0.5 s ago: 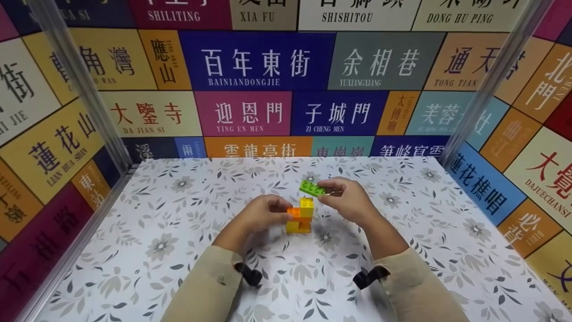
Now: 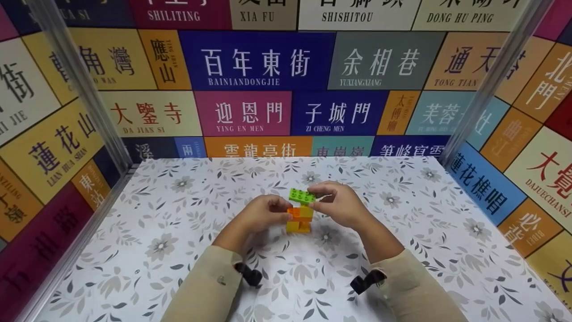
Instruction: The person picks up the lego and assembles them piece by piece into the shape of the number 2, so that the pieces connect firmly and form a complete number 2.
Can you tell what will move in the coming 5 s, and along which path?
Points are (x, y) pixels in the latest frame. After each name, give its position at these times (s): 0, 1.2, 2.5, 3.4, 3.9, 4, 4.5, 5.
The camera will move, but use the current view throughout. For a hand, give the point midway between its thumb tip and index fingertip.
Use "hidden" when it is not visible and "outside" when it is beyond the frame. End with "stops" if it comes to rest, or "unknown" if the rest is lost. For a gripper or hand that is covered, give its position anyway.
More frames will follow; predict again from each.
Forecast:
green lego brick: (302, 196) (300, 201) (301, 200) (301, 200) (301, 190) (301, 190) (300, 187) (300, 184)
right hand: (314, 193) (312, 194) (314, 196) (314, 210) (315, 205) (315, 205) (317, 201) (317, 199)

